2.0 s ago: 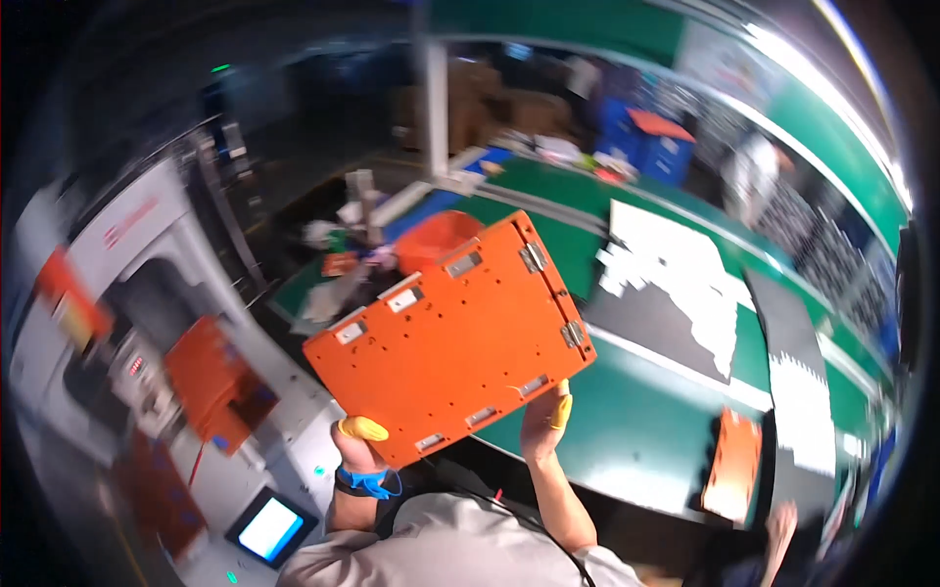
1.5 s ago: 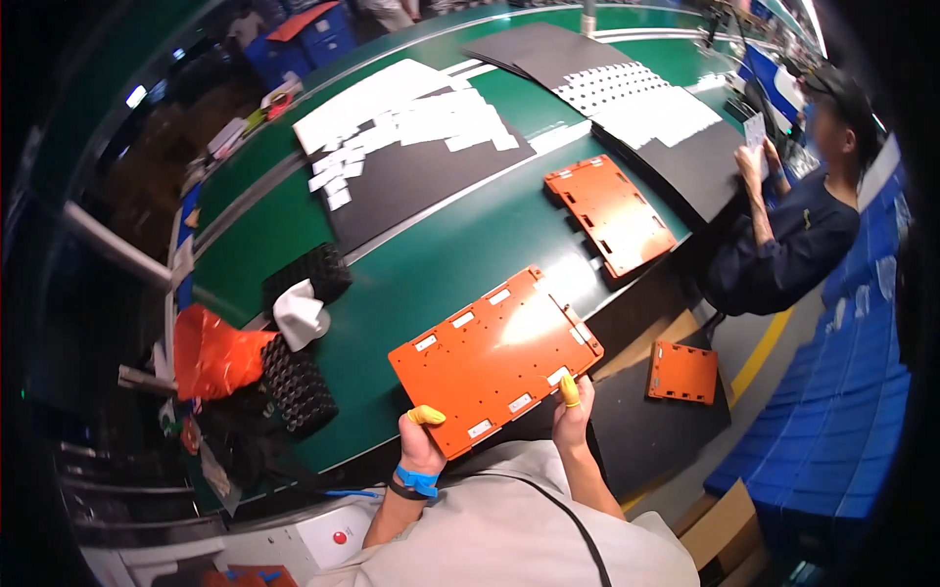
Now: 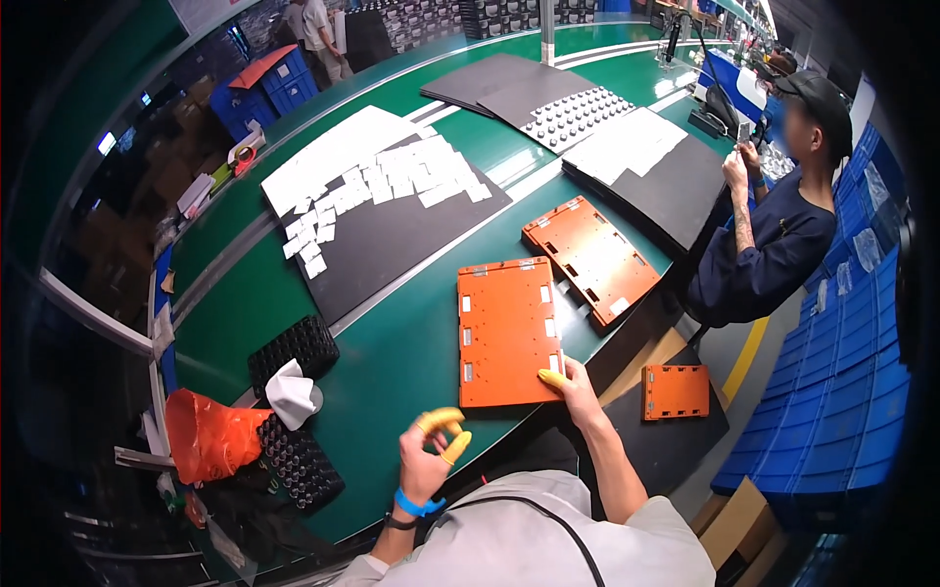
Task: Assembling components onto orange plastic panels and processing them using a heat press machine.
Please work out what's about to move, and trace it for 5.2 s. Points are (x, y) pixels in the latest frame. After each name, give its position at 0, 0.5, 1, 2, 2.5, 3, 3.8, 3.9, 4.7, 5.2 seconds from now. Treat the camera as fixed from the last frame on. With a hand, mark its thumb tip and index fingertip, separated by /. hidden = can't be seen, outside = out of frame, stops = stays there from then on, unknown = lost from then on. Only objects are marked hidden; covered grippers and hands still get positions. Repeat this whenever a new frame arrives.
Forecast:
orange hinged fixture loaded with white parts: (508, 332) (470, 325) (475, 329) (480, 330) (554, 265) (553, 215) (582, 232) stops
orange hinged fixture with white label: (590, 258) (590, 258) (591, 255) (619, 256) (683, 262) (614, 322) (437, 363) (430, 368) (425, 374) (415, 375)
left hand: (468, 436)/(458, 416) (468, 399)/(432, 393) (472, 406)/(443, 397) (497, 396)/(428, 332) (593, 316)/(520, 276) (587, 282)/(552, 241) (435, 444)/(402, 426) (437, 445)/(405, 427) (440, 448)/(407, 431) (444, 452)/(409, 434)
right hand: (541, 371)/(534, 359) (512, 340)/(524, 361) (615, 221)/(643, 210) (647, 240)/(641, 230) (736, 292)/(726, 264) (667, 347)/(671, 309) (454, 344)/(454, 333) (449, 343)/(449, 338) (452, 326)/(476, 325) (457, 440)/(427, 393)

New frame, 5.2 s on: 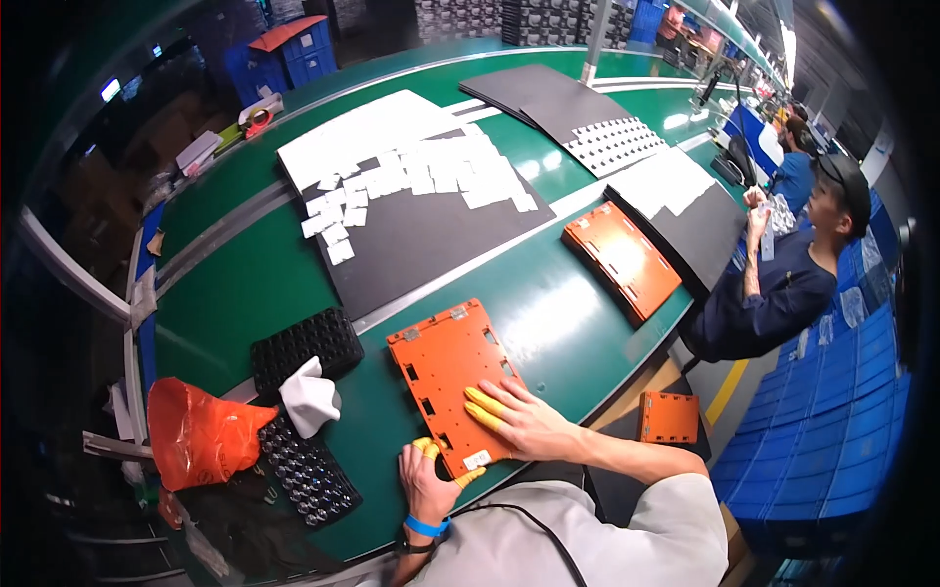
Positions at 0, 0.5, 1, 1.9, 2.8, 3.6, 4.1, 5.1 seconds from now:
orange hinged fixture with white label: (460, 386) (456, 387) (430, 340) stops
handful of white square boards: (499, 195) (499, 195) (499, 195) (495, 207) (496, 231) (498, 341) (498, 333) (501, 327)
left hand: (477, 467)/(443, 447) (482, 463)/(451, 445) (474, 475)/(445, 460) (518, 469)/(508, 446) (508, 299)/(527, 295) (493, 303)/(522, 303) (473, 297)/(508, 295) (465, 292)/(506, 291)
right hand: (496, 456)/(473, 406) (508, 384)/(499, 366) (443, 250)/(436, 241) (478, 230)/(485, 203) (510, 253)/(497, 232) (469, 256)/(458, 234) (506, 282)/(499, 277) (510, 283)/(501, 275)

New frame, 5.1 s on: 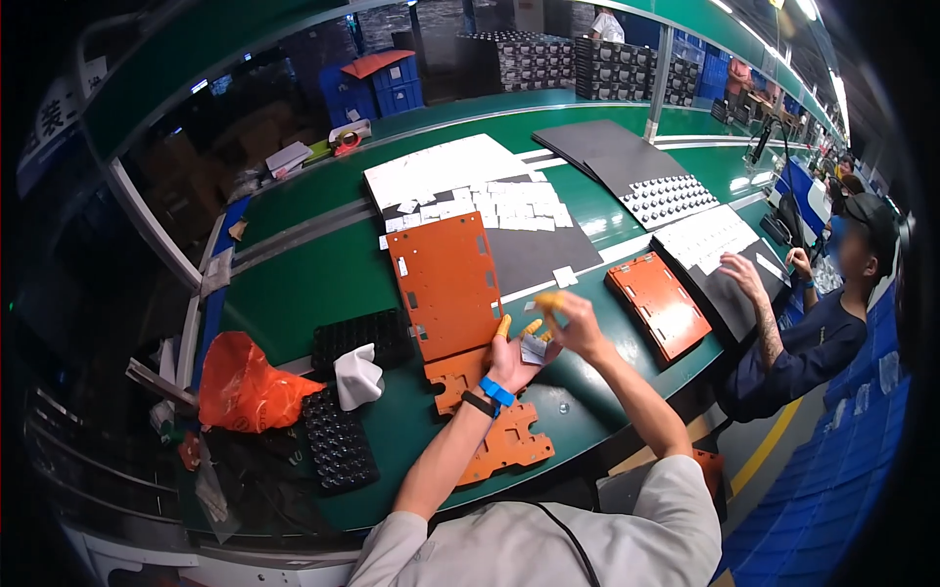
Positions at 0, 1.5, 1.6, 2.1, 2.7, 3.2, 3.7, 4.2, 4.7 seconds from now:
handful of white square boards: (535, 349) (536, 354) (534, 352) (531, 351) (531, 347) (539, 349) (481, 428) (405, 535) hidden
left hand: (507, 315)/(543, 319) (529, 332)/(544, 325) (529, 329)/(542, 323) (523, 321)/(543, 319) (526, 323)/(542, 329) (528, 321)/(547, 324) (479, 394)/(502, 404) (366, 527)/(373, 514) outside
right hand: (547, 311)/(539, 301) (538, 244)/(550, 219) (538, 248)/(549, 226) (541, 311)/(546, 290) (547, 285)/(549, 274) (564, 304)/(563, 289) (590, 266)/(590, 260) (404, 543)/(384, 537) outside

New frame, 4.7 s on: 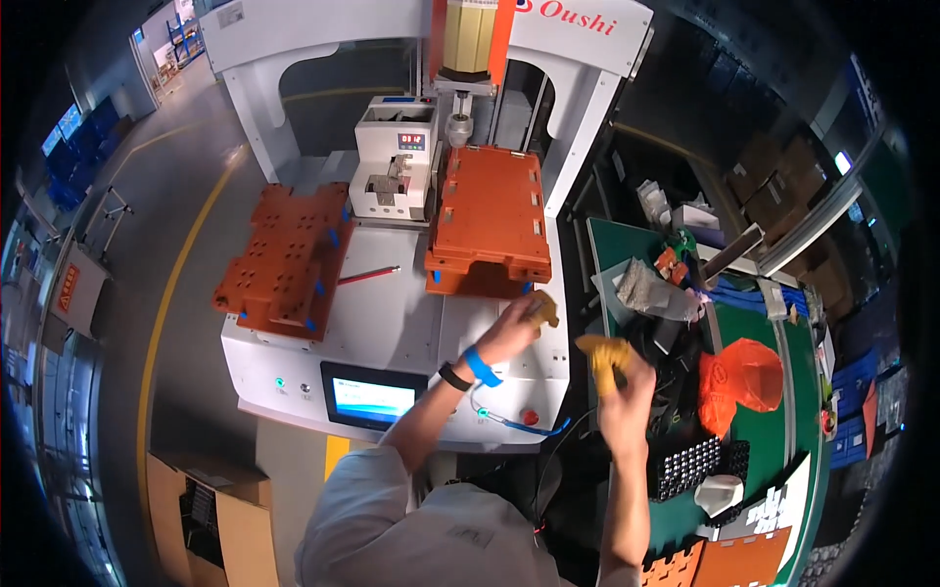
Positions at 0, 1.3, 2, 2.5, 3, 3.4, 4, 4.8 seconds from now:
left hand: (548, 316)/(554, 318) (528, 291)/(528, 311) (522, 290)/(527, 310) (525, 281)/(537, 300) (509, 305)/(521, 312) (519, 303)/(530, 312) (546, 320)/(555, 328) (524, 300)/(533, 305)
right hand: (585, 358)/(586, 344) (378, 168)/(374, 156) (417, 235)/(438, 212) (422, 234)/(436, 203) (370, 322)/(372, 314) (316, 403)/(303, 390) (315, 399)/(308, 381) (314, 398)/(303, 382)

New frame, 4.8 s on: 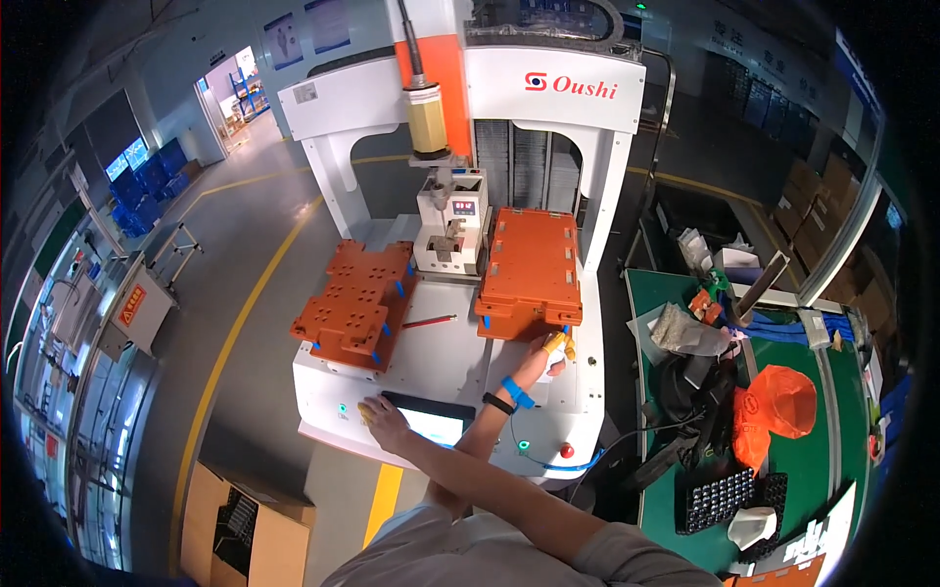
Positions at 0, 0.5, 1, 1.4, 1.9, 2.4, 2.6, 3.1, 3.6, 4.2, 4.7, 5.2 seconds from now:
handful of white square boards: (555, 357) (553, 356) (619, 421) (647, 499) outside (672, 559) (668, 551) (671, 556) (709, 580) (708, 576) (700, 579) (689, 582)
white square board: hidden hidden hidden hidden hidden hidden (694, 553) (701, 560) outside outside outside outside
small black lens: hidden hidden hidden hidden hidden hidden hidden (727, 528) outside outside outside outside
left hand: (562, 343)/(571, 349) (561, 342)/(569, 346) (614, 388)/(634, 386) (664, 470)/(687, 487) (704, 559)/(709, 578) (699, 542)/(693, 567) (693, 534)/(692, 551) (694, 547)/(698, 553) outside/(724, 582) outside/(727, 576) outside/(717, 582) outside
right hand: (372, 426)/(364, 412) (380, 427)/(372, 415) (473, 451)/(474, 423) (641, 529)/(688, 464) (681, 585)/(719, 556) (732, 542)/(738, 530) (704, 522)/(708, 529) (724, 527)/(728, 530) outside outside outside outside

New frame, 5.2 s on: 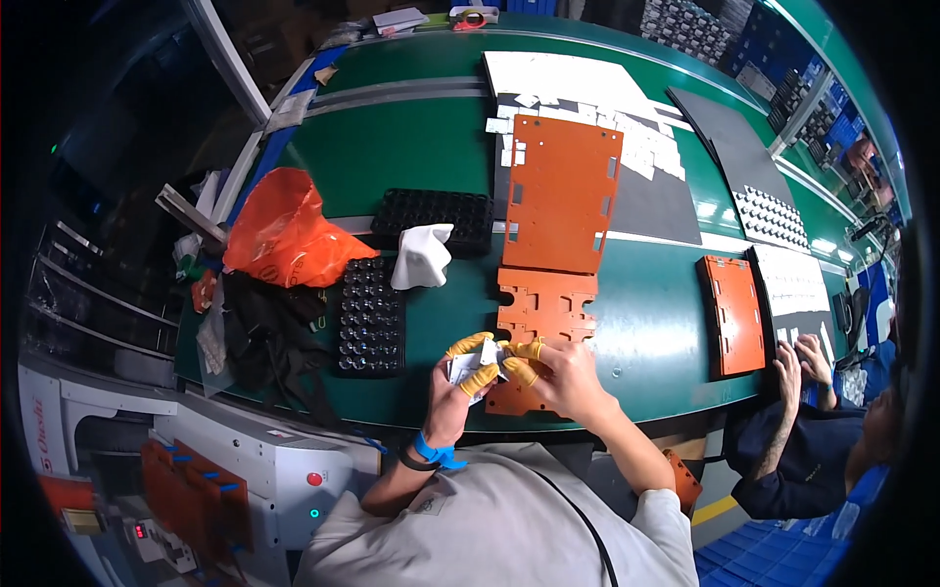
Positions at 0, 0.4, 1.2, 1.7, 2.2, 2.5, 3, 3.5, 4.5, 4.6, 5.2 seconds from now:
handful of white square boards: (464, 370) (469, 377) (485, 385) (466, 379) (447, 398) (433, 408) (426, 411) (402, 403) (392, 396) (394, 396) (412, 393)
white square board: (491, 354) (493, 356) (597, 305) (579, 306) stops
small black lens: hidden hidden hidden hidden hidden hidden hidden (393, 318) (427, 373) (427, 374) (443, 371)
white square board: hidden hidden hidden hidden hidden hidden hidden (408, 384) (412, 379) (412, 378) (433, 372)
left hand: (492, 365)/(487, 337) (483, 362)/(490, 342) (498, 368)/(514, 358) (455, 342)/(490, 344) (427, 354)/(457, 347) (419, 365)/(449, 364) (415, 369)/(446, 363) (382, 381)/(416, 363) (426, 395)/(403, 349) (428, 394)/(406, 348) (453, 389)/(425, 347)
right hand: (513, 369)/(534, 370) (517, 378)/(533, 367) (615, 305)/(615, 322) (588, 299)/(605, 307) (465, 387)/(453, 367) (441, 403)/(437, 376) (440, 408)/(426, 374) (391, 327)/(397, 308) (436, 376)/(434, 356) (438, 380)/(434, 360) (455, 380)/(449, 363)

